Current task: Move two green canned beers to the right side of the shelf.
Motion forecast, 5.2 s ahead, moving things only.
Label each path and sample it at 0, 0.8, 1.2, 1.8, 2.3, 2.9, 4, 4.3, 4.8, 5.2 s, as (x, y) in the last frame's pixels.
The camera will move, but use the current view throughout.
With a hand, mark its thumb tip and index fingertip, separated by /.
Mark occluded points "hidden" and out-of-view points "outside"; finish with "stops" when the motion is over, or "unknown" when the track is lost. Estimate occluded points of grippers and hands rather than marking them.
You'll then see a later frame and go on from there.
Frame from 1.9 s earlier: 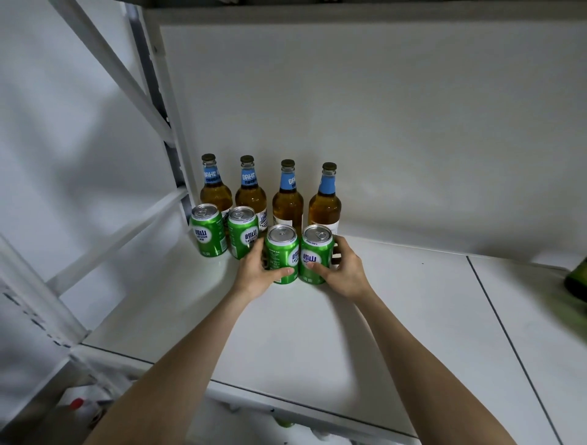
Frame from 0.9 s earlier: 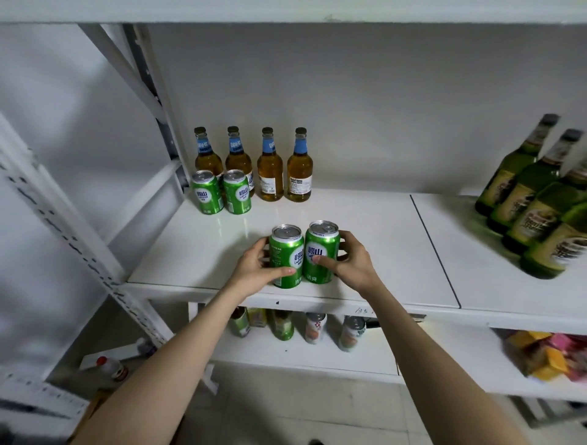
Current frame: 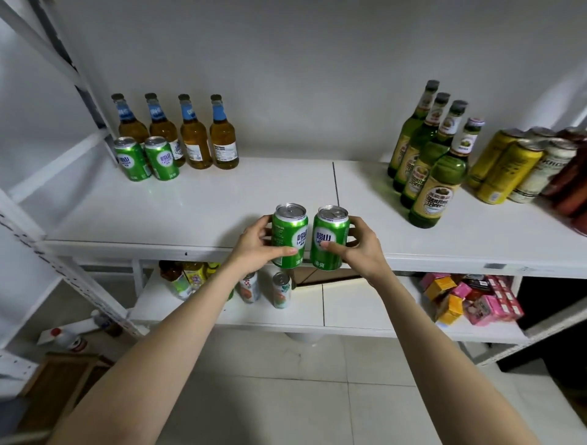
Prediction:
green beer can: (289, 236) (473, 235) (492, 228) (481, 214) (477, 212) (474, 213) (467, 214) (474, 211) (467, 196) (463, 184)
green beer can: (329, 238) (525, 234) (549, 210) (487, 180) (469, 175) (457, 168) (465, 156) stops
left hand: (295, 252)/(276, 218) (488, 252)/(460, 221) (498, 247)/(479, 217) (486, 231)/(470, 203) (478, 230)/(473, 203) (474, 231)/(468, 204) (468, 237)/(448, 219) (469, 232)/(448, 216) (466, 215)/(452, 200) (469, 201)/(450, 187)
right hand: (320, 243)/(338, 221) (505, 238)/(516, 218) (535, 214)/(535, 196) (473, 194)/(481, 175) (456, 186)/(463, 169) (447, 175)/(455, 161) (490, 196)/(482, 192) (486, 217)/(485, 201) (476, 199)/(473, 188) (468, 186)/(466, 178)

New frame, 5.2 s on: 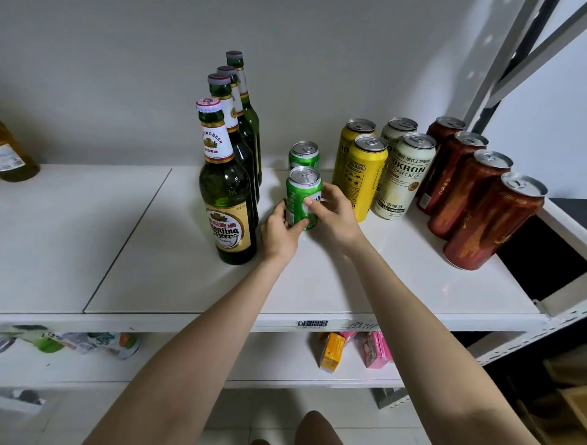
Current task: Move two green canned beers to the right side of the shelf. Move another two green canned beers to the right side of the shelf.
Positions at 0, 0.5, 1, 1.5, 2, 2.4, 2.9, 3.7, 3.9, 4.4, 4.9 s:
left hand: (311, 221)/(296, 201) (306, 214)/(297, 192) (304, 216)/(283, 195) (298, 266)/(287, 249) (152, 407)/(138, 362) outside outside outside outside outside outside
right hand: (304, 201)/(313, 189) (306, 194)/(316, 181) (304, 192)/(315, 186) (330, 241)/(340, 221) (231, 397)/(237, 338) outside/(7, 375) outside outside outside outside outside

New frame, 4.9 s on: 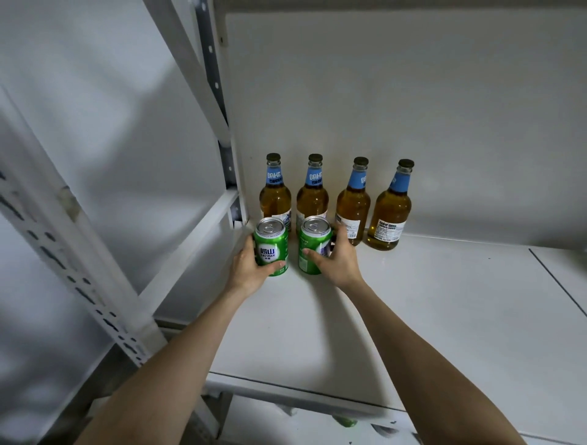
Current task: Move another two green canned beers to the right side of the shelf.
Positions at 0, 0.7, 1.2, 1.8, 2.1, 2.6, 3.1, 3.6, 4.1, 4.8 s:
green beer can: (271, 247) (283, 307) (373, 347) outside outside outside outside outside outside outside
green beer can: (315, 246) (338, 306) (456, 355) outside outside outside outside outside outside outside
left hand: (289, 265)/(266, 241) (292, 326)/(275, 289) (390, 371)/(358, 319) outside outside outside outside outside outside outside
right hand: (304, 251)/(326, 226) (327, 303)/(345, 279) (453, 356)/(452, 317) outside outside outside outside outside outside outside

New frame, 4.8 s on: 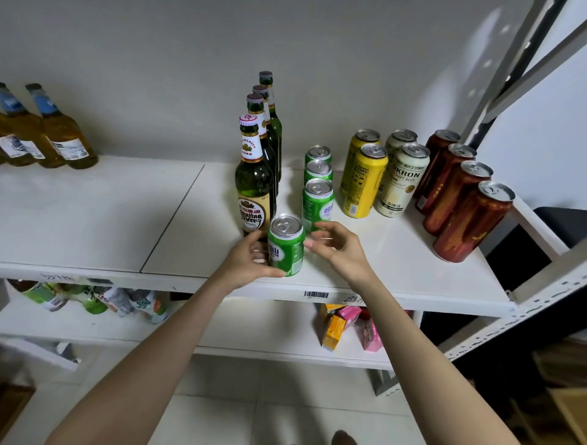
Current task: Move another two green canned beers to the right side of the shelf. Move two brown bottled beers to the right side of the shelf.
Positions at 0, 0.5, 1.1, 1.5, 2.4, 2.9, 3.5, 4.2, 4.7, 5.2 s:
green beer can: (285, 246) (313, 247) (317, 229) stops
brown beer bottle with blue neck label: (31, 133) (31, 133) (31, 133) (31, 133) (31, 133) (31, 133) (31, 133) (31, 133) (43, 133) (30, 147)
brown beer bottle with blue neck label: (64, 134) (64, 134) (64, 134) (64, 134) (64, 134) (64, 134) (64, 134) (64, 134) (64, 133) (52, 144)
left hand: (283, 277)/(274, 237) (311, 276)/(303, 244) (315, 257)/(305, 234) (311, 257)/(303, 236) (133, 340)/(115, 306) outside outside (44, 157)/(12, 128) (54, 151)/(41, 134) (36, 167)/(34, 148)
right hand: (304, 244)/(313, 228) (316, 250)/(326, 230) (320, 230)/(329, 213) (322, 230)/(331, 217) (198, 317)/(203, 279) (32, 272)/(42, 232) (4, 171)/(21, 145) (56, 149)/(88, 129) (55, 139)/(81, 126) (42, 150)/(72, 135)

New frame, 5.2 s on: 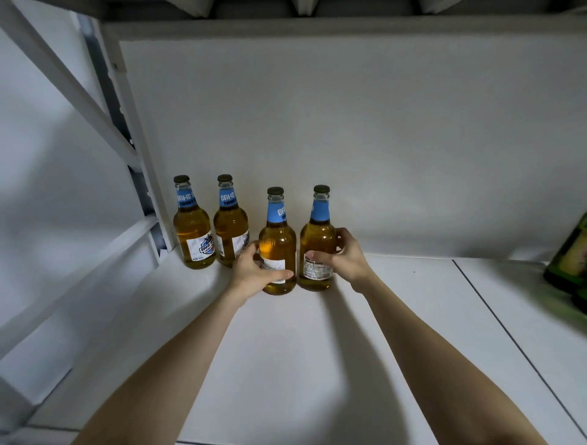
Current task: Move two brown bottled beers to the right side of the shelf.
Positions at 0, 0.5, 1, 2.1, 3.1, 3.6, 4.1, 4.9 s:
brown beer bottle with blue neck label: (277, 248) (253, 290) (290, 407) (573, 329) (498, 281) (518, 290) outside (579, 287)
brown beer bottle with blue neck label: (317, 245) (336, 295) (451, 425) outside (536, 252) (526, 248) stops
left hand: (293, 275)/(272, 248) (276, 323)/(253, 283) outside/(286, 374) outside/(533, 321) (532, 313)/(475, 277) (553, 329)/(493, 287) outside/(562, 322) (574, 335)/(533, 296)
right hand: (307, 253)/(325, 232) (323, 302)/(343, 279) (436, 427)/(452, 382) outside (522, 256)/(538, 238) (536, 256)/(545, 244) outside outside/(585, 277)

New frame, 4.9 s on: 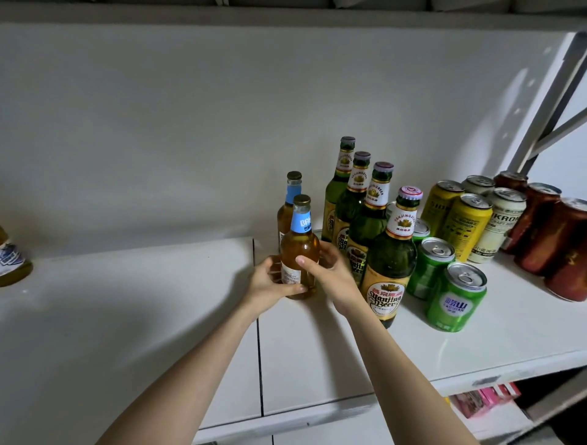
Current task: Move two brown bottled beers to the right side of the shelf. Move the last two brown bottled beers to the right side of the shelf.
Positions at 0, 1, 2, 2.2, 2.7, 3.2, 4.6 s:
brown beer bottle with blue neck label: (9, 259) (9, 259) (9, 259) (9, 259) (9, 259) (9, 259) outside
left hand: (304, 292)/(288, 264) (297, 288)/(277, 265) outside outside outside outside outside
right hand: (296, 259)/(310, 242) (303, 254)/(311, 245) outside outside outside outside outside

